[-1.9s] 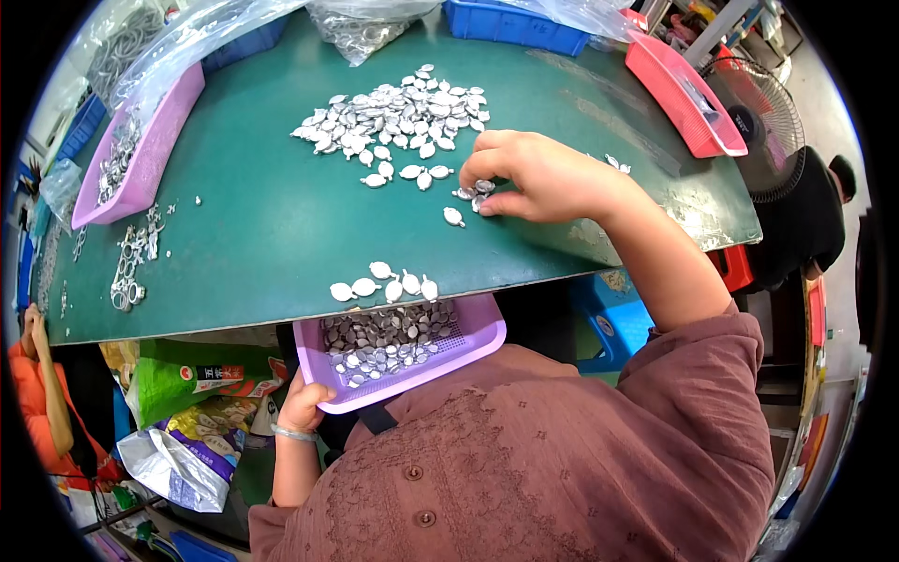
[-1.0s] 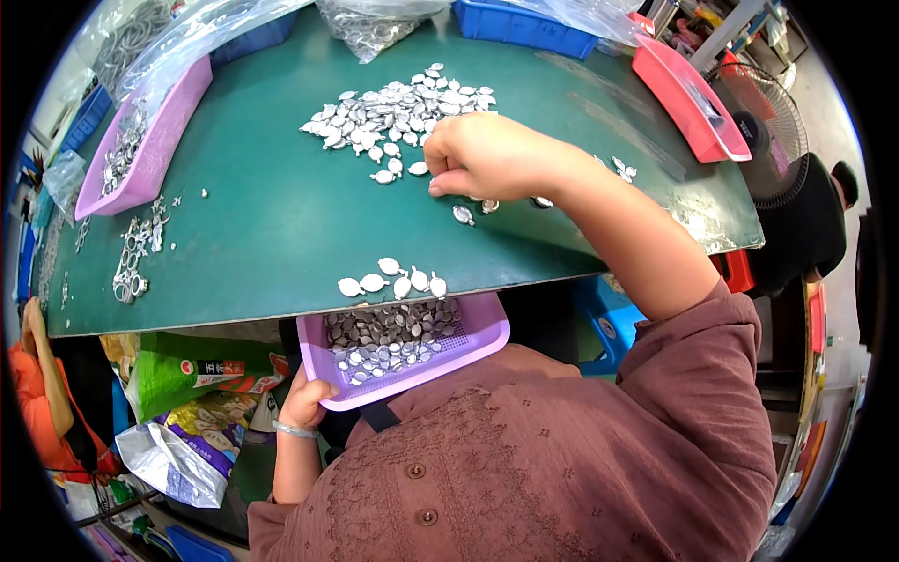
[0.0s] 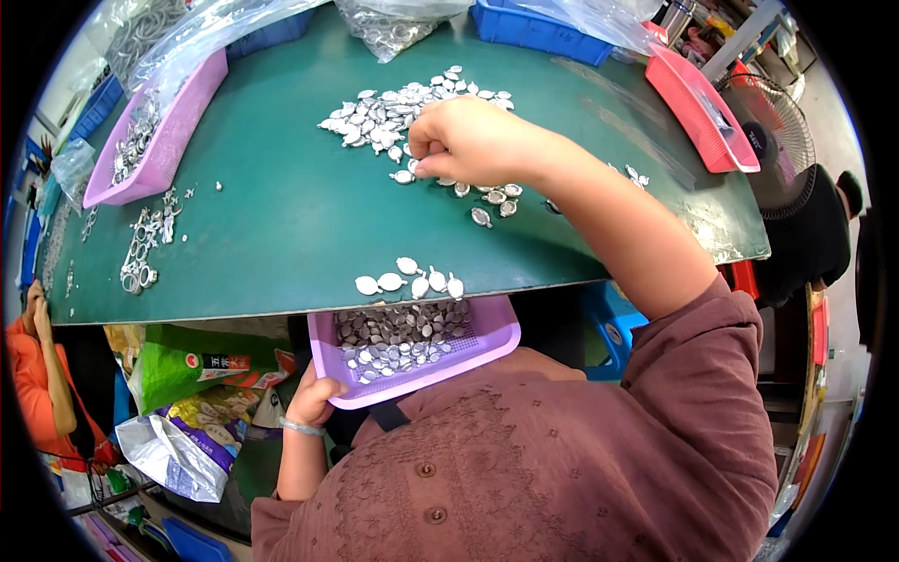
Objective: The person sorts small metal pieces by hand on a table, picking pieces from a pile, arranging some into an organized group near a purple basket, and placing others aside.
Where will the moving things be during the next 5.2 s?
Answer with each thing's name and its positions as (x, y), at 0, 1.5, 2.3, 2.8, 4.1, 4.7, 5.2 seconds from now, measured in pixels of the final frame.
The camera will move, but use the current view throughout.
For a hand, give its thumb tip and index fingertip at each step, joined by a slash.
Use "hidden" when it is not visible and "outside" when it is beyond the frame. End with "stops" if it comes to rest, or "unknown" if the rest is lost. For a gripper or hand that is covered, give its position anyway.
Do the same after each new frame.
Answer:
oval silver metal piece: hidden hidden hidden hidden (460, 178) (466, 206) (466, 206)
right hand: (429, 172)/(432, 162) (434, 166)/(415, 176) (542, 153)/(516, 143) (439, 270)/(419, 198) (470, 176)/(468, 164) (472, 145)/(473, 142) (489, 193)/(467, 187)

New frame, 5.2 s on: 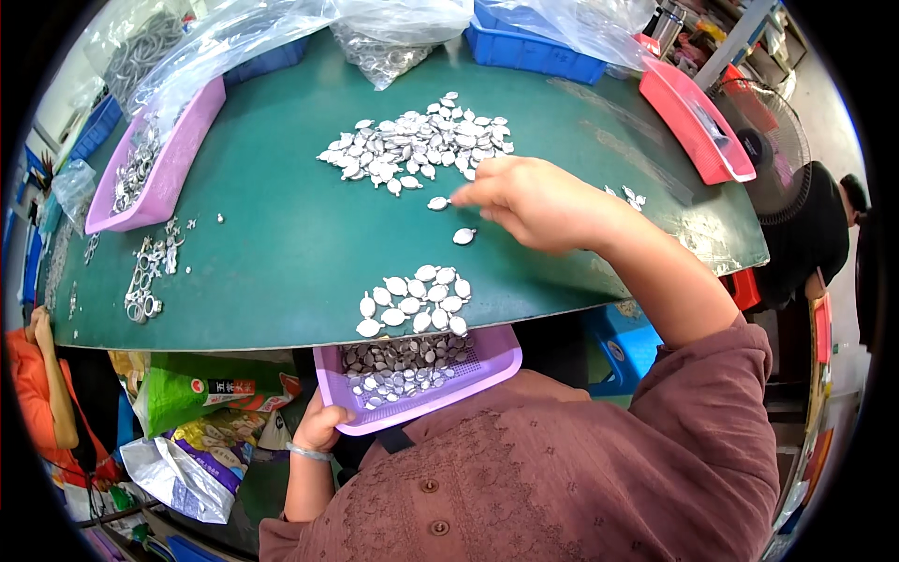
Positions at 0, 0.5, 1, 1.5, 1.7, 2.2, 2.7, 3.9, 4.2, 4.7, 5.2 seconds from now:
oval silver metal piece: hidden (473, 173) (473, 202) (475, 206) (475, 206) (475, 206) (475, 206) hidden hidden hidden hidden
oval silver metal piece: hidden hidden hidden hidden hidden hidden hidden hidden hidden (485, 192) (501, 208)
right hand: (487, 222)/(465, 216) (501, 175)/(480, 171) (507, 182)/(477, 181) (506, 173)/(486, 170) (500, 168)/(486, 159) (499, 173)/(479, 166) (496, 184)/(494, 169) (460, 261)/(437, 248) (484, 166)/(472, 162) (502, 189)/(489, 183) (533, 206)/(528, 197)

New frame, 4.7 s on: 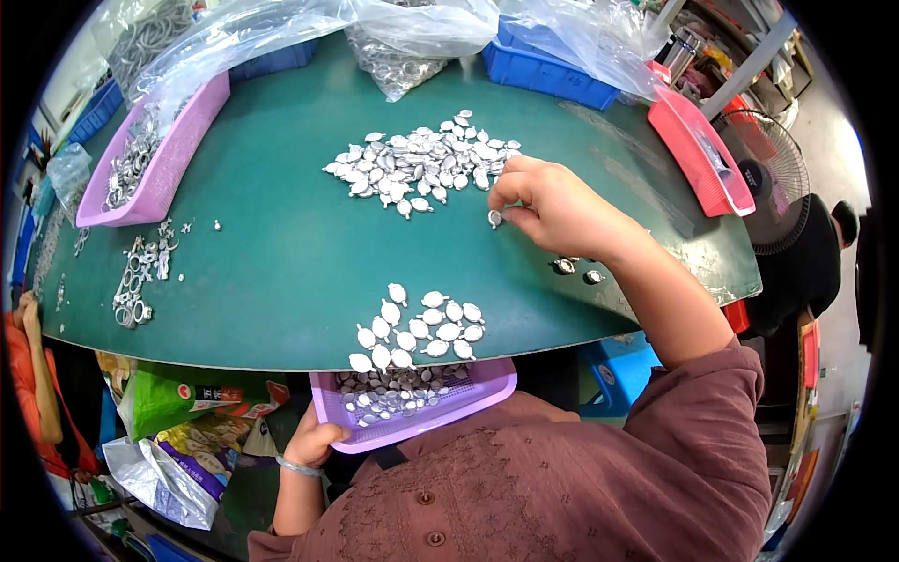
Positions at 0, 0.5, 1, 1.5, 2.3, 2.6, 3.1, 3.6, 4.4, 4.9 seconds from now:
purple plastic basket of metal pieces: (410, 399) (412, 401) (408, 407) (406, 405) (378, 370) (385, 367) (413, 384) (411, 398) (406, 405) (404, 404)
oval silver metal piece: (494, 218) (510, 236) (510, 236) hidden hidden hidden hidden hidden hidden hidden
left hand: (343, 432)/(347, 391) (344, 433)/(347, 388) (343, 434)/(343, 386) (343, 430)/(343, 385) (356, 433)/(325, 360) (361, 432)/(330, 359) (347, 441)/(350, 404) (336, 440)/(340, 406) stops
right hand: (512, 216)/(499, 209) (542, 236)/(538, 226) (542, 200)/(529, 185) (514, 197)/(475, 182) (482, 170)/(453, 149) (475, 176)/(447, 153) (483, 200)/(455, 179) (480, 208)/(453, 204) (485, 203)/(461, 198) (471, 244)/(465, 235)

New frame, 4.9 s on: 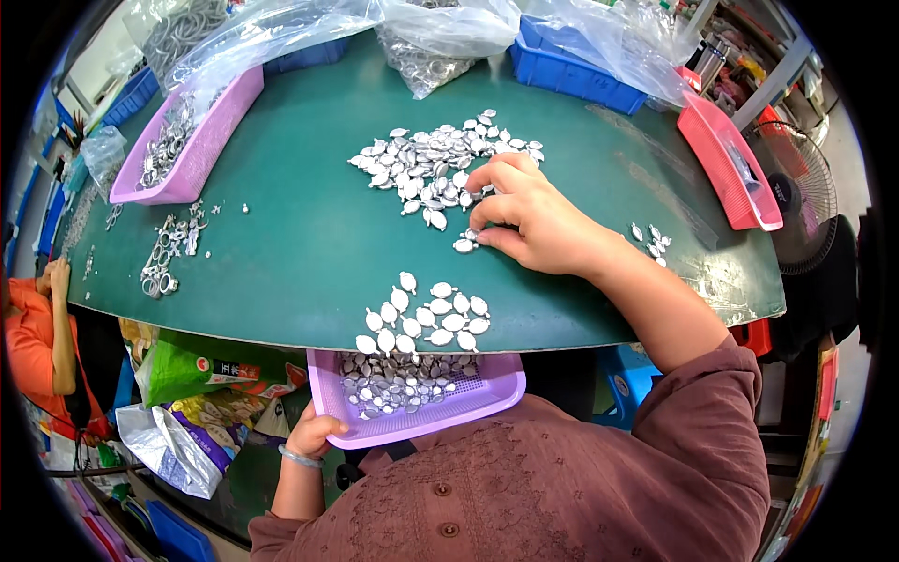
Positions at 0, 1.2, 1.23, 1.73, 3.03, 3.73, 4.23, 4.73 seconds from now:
oval silver metal piece: hidden hidden hidden hidden (527, 196) (524, 194) (518, 226) (518, 226)
right hand: (487, 240)/(481, 230) (520, 198)/(510, 199) (522, 200)/(510, 200) (522, 222)/(506, 226) (594, 261)/(591, 256) (559, 215)/(528, 204) (517, 196)/(503, 186) (514, 195)/(511, 193)

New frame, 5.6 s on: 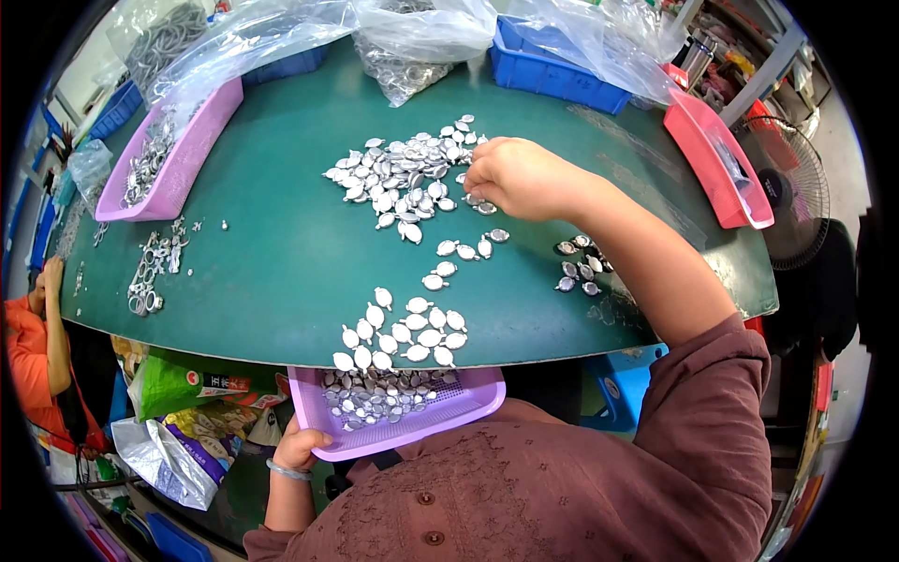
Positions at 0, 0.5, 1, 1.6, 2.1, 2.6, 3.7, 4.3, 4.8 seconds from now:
oval silver metal piece: hidden (461, 178) (468, 188) (460, 210) (467, 215) (467, 215) (467, 215) hidden hidden
right hand: (482, 192)/(472, 189) (498, 232)/(478, 226) (506, 189)/(479, 185) (497, 206)/(470, 211) (480, 195)/(454, 191) (455, 184)/(445, 182) (474, 174)/(459, 173) (481, 221)/(464, 195) (431, 359)/(417, 288)

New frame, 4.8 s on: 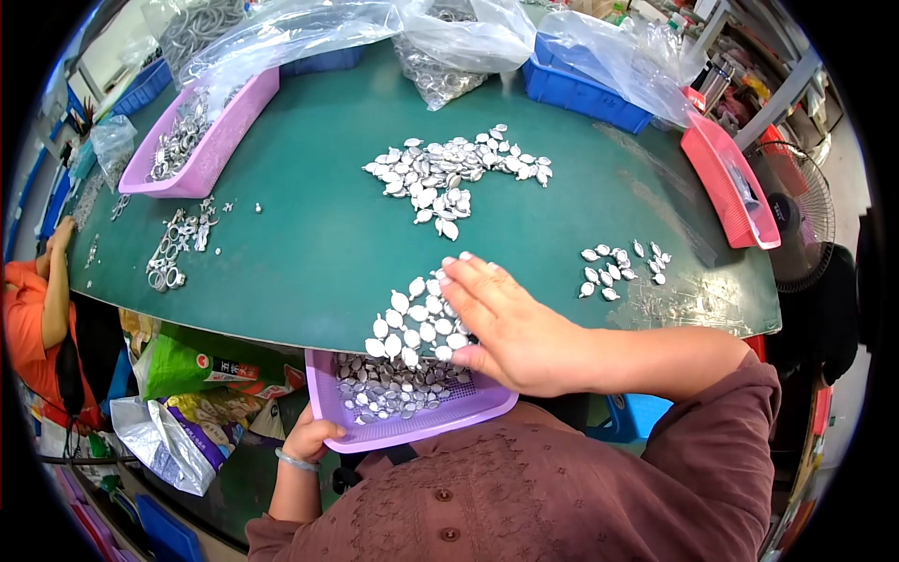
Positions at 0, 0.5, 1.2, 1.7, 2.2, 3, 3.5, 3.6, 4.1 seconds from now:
oval silver metal piece: hidden hidden hidden hidden hidden (478, 207) (482, 233) stops
right hand: (458, 352)/(449, 282) (453, 241)/(465, 231) (467, 245)/(454, 236) (477, 230)/(472, 221) (477, 207)/(467, 193) (505, 212)/(500, 203) (494, 230)/(491, 220) (481, 223)/(482, 214) (471, 218)/(478, 210)

